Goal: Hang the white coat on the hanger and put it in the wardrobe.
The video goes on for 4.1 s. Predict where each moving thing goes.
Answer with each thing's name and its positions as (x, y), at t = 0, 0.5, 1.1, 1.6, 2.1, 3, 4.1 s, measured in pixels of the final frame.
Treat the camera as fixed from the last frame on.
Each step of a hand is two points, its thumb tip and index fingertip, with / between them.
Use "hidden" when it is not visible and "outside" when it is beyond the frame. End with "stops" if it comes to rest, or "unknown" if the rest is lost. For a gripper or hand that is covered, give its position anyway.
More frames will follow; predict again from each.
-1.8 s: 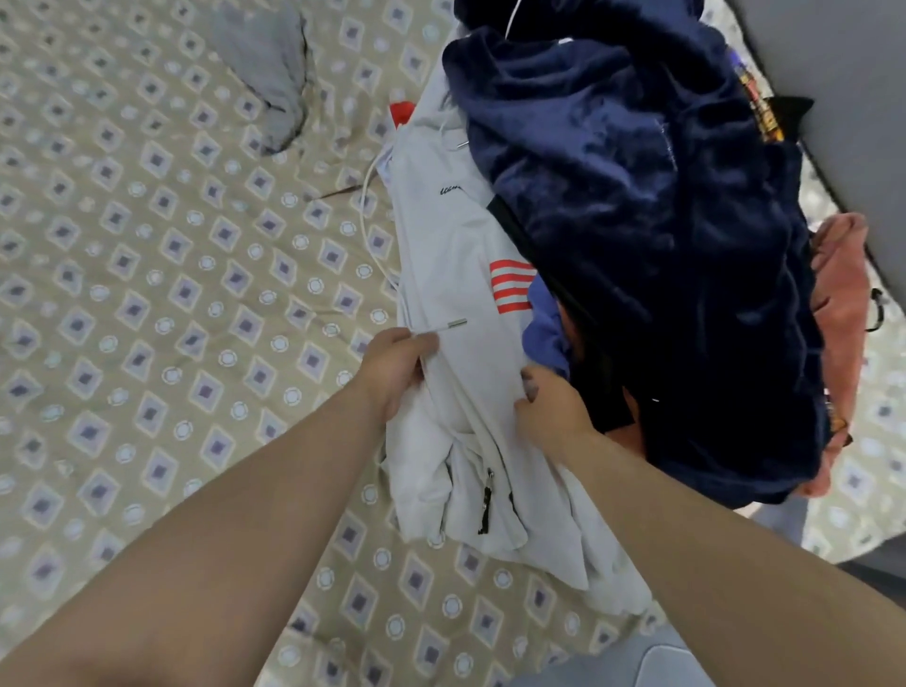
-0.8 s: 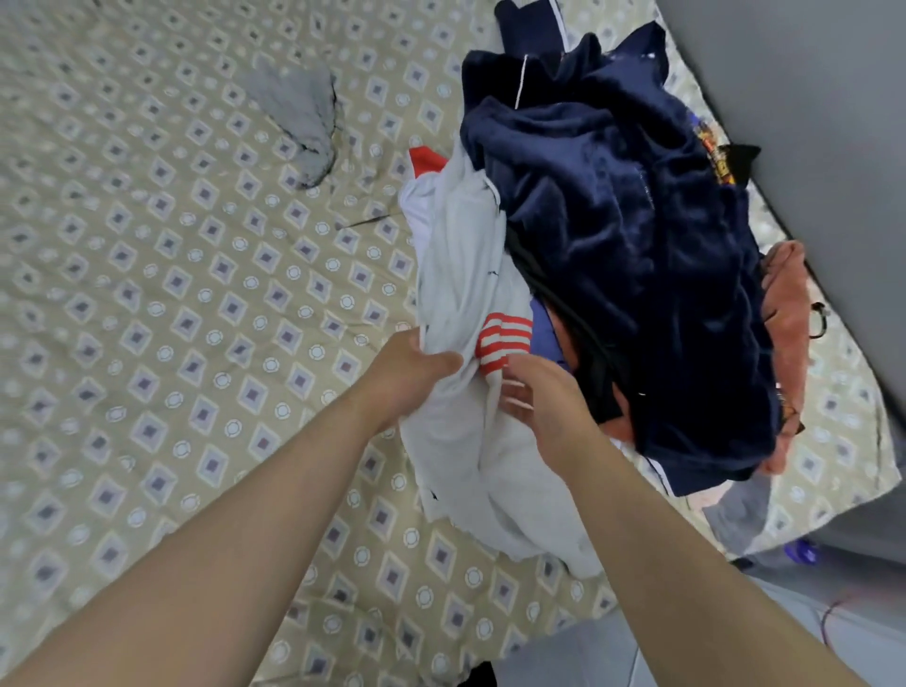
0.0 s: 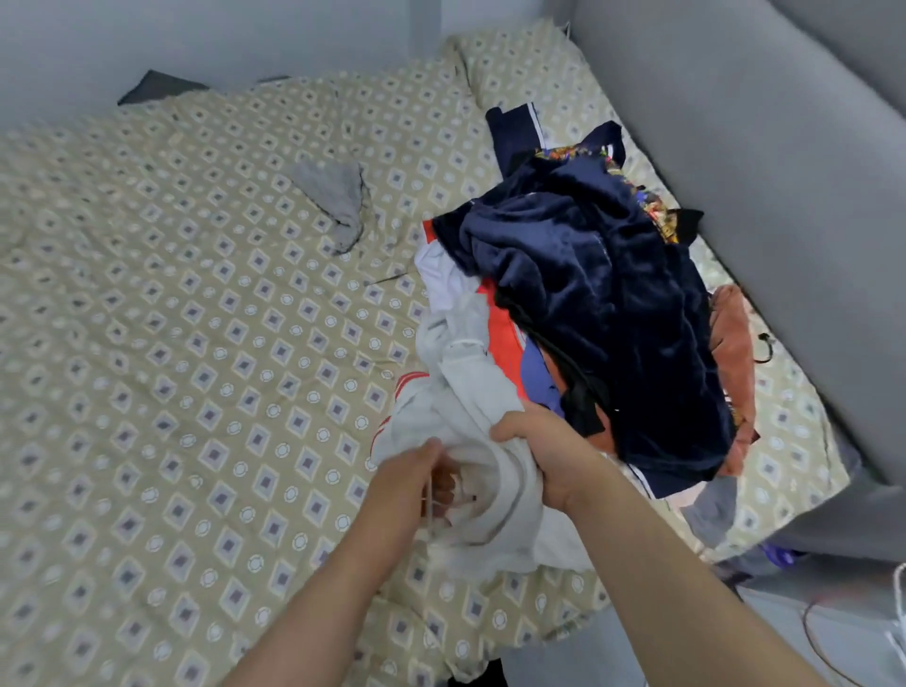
white zip hoodie with red stripes: (467, 446) (522, 539) hidden hidden hidden hidden hidden
left hand: (440, 438)/(459, 473) (458, 394)/(494, 403) unknown
right hand: (489, 436)/(471, 406) (574, 551)/(515, 492) unknown

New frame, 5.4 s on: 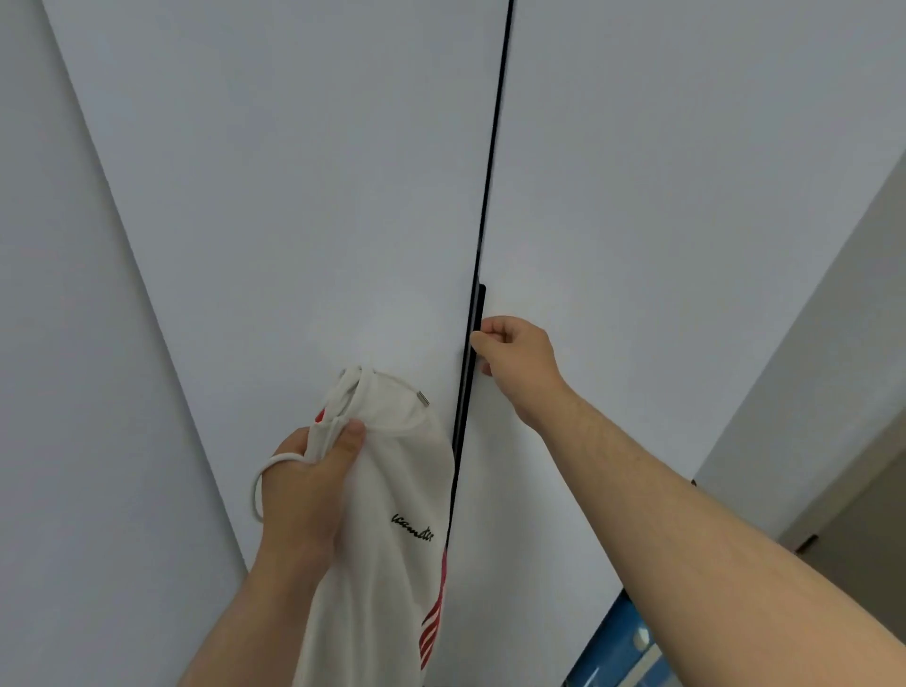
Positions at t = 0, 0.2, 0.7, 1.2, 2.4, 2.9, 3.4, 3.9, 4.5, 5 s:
white zip hoodie with red stripes: (382, 531) (394, 563) outside outside outside (430, 576) (354, 551) (364, 652) outside outside
white wardrobe door with black handle: (637, 297) (668, 309) (750, 359) outside (728, 485) stops
plain white wardrobe door: (319, 283) (319, 283) (319, 283) (319, 283) (319, 283) (319, 283) (322, 282) (321, 300) (278, 344) (183, 369)
left hand: (357, 418)/(347, 424) (358, 434)/(351, 439) (437, 544)/(420, 543) outside (680, 659)/(605, 593) (420, 456)/(402, 450) (351, 452)/(340, 453) (355, 517)/(326, 512) outside outside
right hand: (477, 339)/(472, 336) (481, 360)/(482, 362) (587, 472)/(596, 499) outside outside (520, 414)/(512, 385) (451, 332)/(458, 320) (440, 372)/(454, 381) (373, 455)/(395, 453) (164, 564)/(159, 543)

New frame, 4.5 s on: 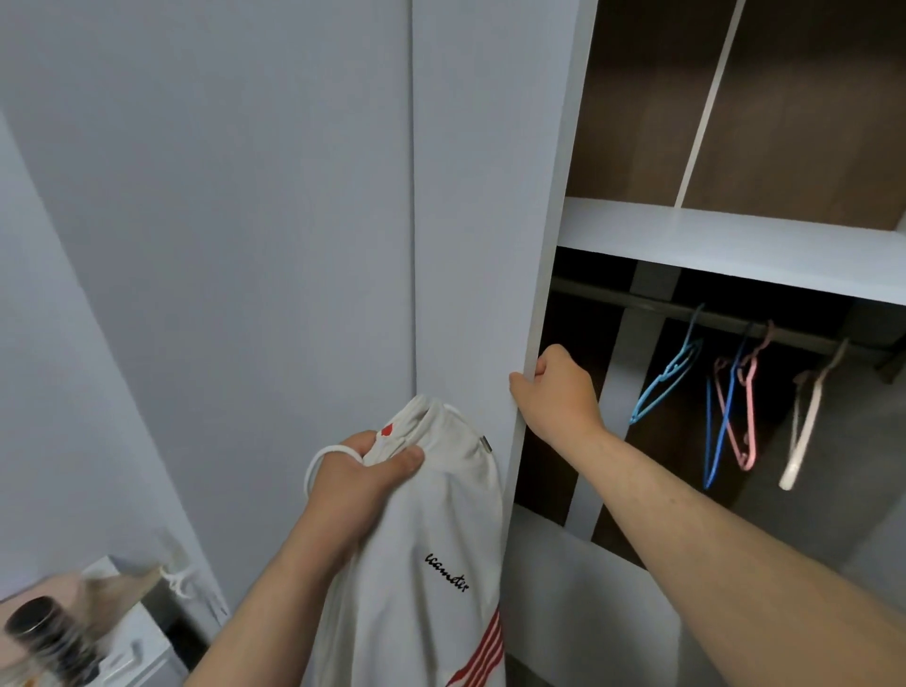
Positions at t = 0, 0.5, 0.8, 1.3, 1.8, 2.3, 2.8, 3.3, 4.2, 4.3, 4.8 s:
white zip hoodie with red stripes: (418, 552) (307, 540) (235, 545) (153, 568) (144, 575) (351, 538) (546, 536) (581, 492) (566, 394) (566, 390) (575, 395)
plain white wardrobe door: (478, 297) (426, 300) (379, 301) (349, 291) (349, 306) (349, 306) (349, 306) (349, 306) (349, 306) (349, 306) hidden
left hand: (423, 456)/(415, 452) (320, 460)/(322, 459) (262, 454)/(257, 453) (177, 491)/(191, 490) (159, 512)/(185, 506) (382, 447)/(393, 435) (567, 450)/(581, 427) (641, 490)/(618, 413) (588, 373)/(575, 342) (586, 369)/(575, 338) (592, 371)/(587, 339)
right hand: (517, 372)/(532, 377) (401, 379)/(401, 371) (324, 374)/(333, 378) (256, 354)/(275, 363) (256, 379)/(291, 332) (414, 460)/(397, 480) (583, 440)/(574, 428) (653, 421)/(601, 413) (662, 354)/(680, 374) (666, 366)/(673, 378) (674, 341)/(689, 348)

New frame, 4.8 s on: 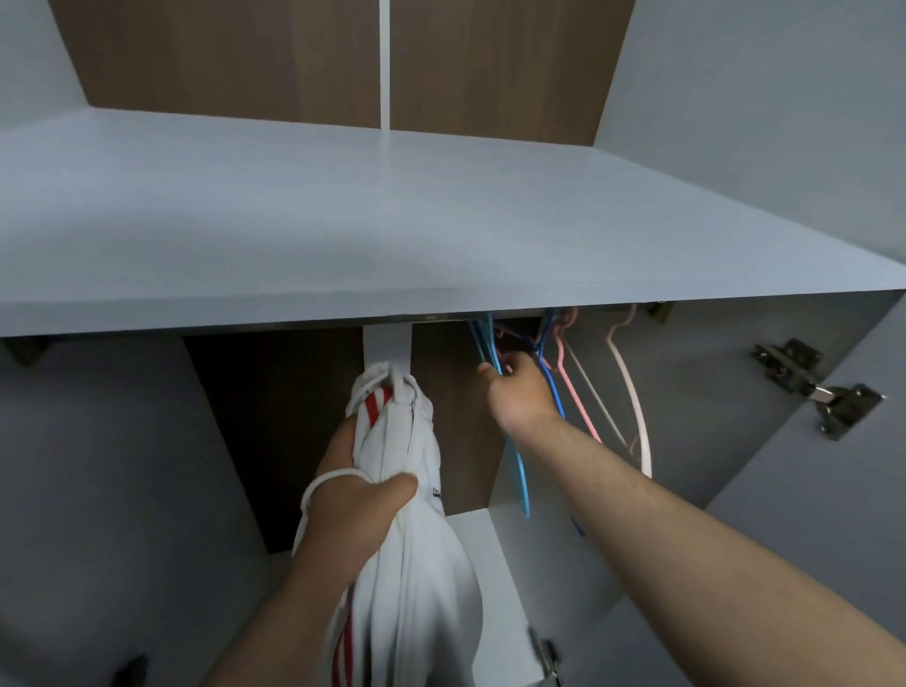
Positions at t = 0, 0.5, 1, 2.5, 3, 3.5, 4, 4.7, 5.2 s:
white zip hoodie with red stripes: (403, 538) (472, 568) outside hidden hidden hidden hidden hidden hidden
light blue plastic hanger: (503, 397) (543, 505) outside hidden hidden hidden hidden hidden hidden
left hand: (409, 475)/(369, 412) (493, 533)/(484, 460) outside unknown
right hand: (485, 358)/(498, 354) (514, 534)/(524, 517) outside unknown

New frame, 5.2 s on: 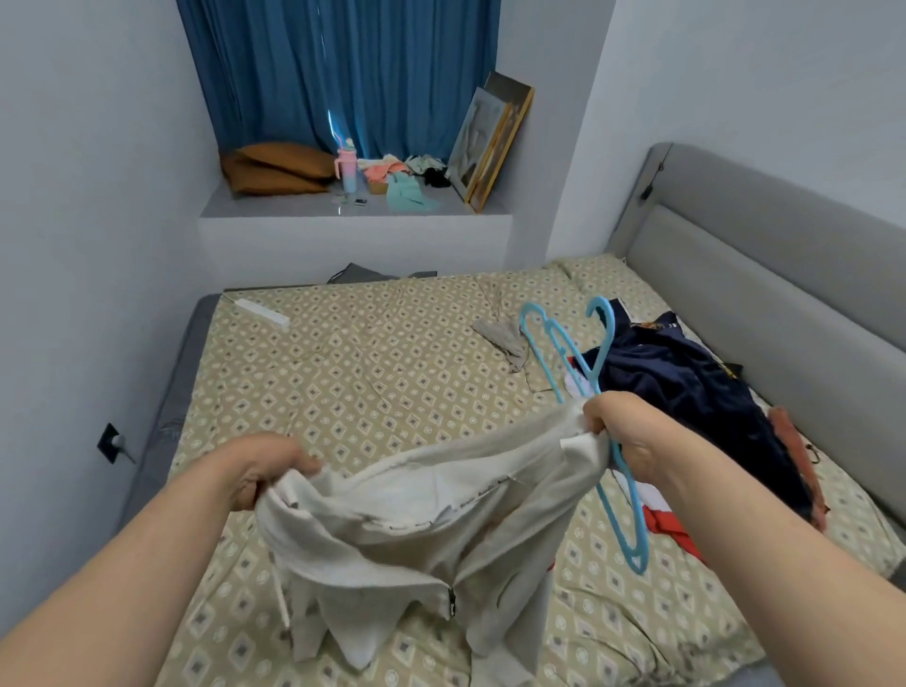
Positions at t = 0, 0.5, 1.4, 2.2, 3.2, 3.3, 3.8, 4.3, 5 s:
white zip hoodie with red stripes: (432, 545) (469, 540) (476, 435) (451, 490) (461, 489) (462, 493) (470, 496) (468, 497) (460, 484)
light blue plastic hanger: (589, 411) (594, 431) (558, 337) (525, 419) (473, 437) (473, 435) (469, 435) (462, 438) (464, 421)
left hand: (320, 471)/(311, 491) (380, 418)/(390, 415) (423, 351)/(424, 344) (442, 469)/(429, 460) (440, 483)/(431, 474) (451, 472)/(443, 454) (468, 457)/(466, 461) (458, 457)/(457, 458) (451, 456)/(455, 451)
right hand: (595, 430)/(583, 417) (582, 449)/(576, 450) (549, 359)/(549, 357) (536, 415)/(545, 422) (501, 420)/(501, 425) (528, 432)/(528, 437) (547, 451)/(552, 455) (534, 433)/(528, 435) (484, 441)/(481, 418)

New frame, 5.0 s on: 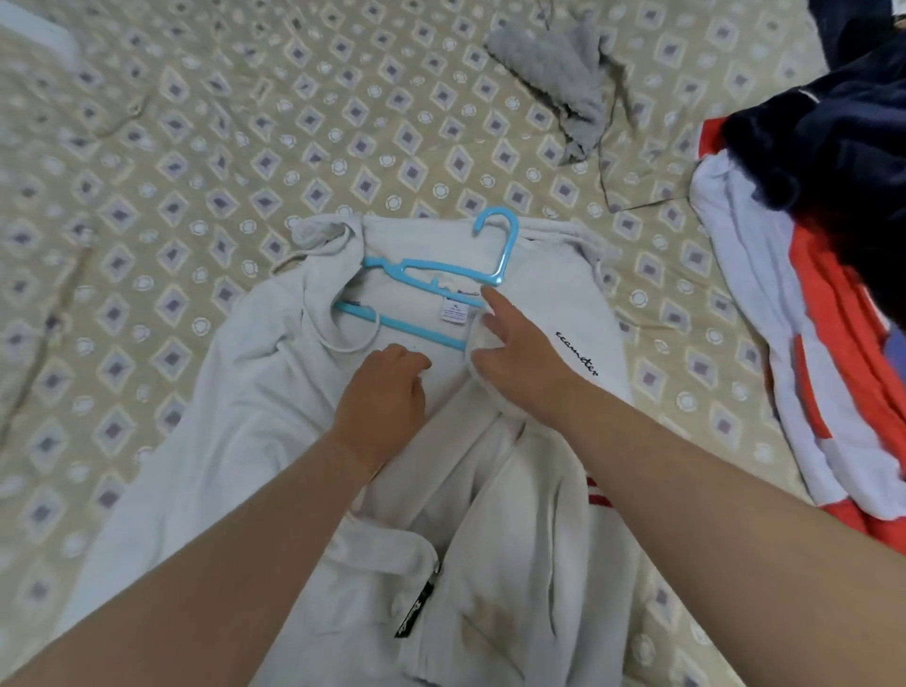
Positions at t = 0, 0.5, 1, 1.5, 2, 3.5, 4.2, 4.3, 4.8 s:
white zip hoodie with red stripes: (418, 460) (382, 489) (390, 505) (371, 528) (375, 528) (392, 511) (392, 497) (392, 495) (385, 494)
left hand: (406, 380)/(418, 364) (344, 586)/(342, 607) outside/(433, 681) (422, 655)/(433, 638) (389, 669)/outside (460, 478)/(415, 485) (454, 422)/(430, 417) (449, 416)/(432, 432) (449, 511)/(416, 525)
right hand: (482, 353)/(482, 290) (428, 659)/(427, 590) (421, 589)/(457, 550) (420, 617)/(415, 591) (433, 594)/(426, 620) (456, 415)/(453, 418) (446, 385)/(452, 390) (448, 378)/(452, 385) (466, 368)/(473, 372)

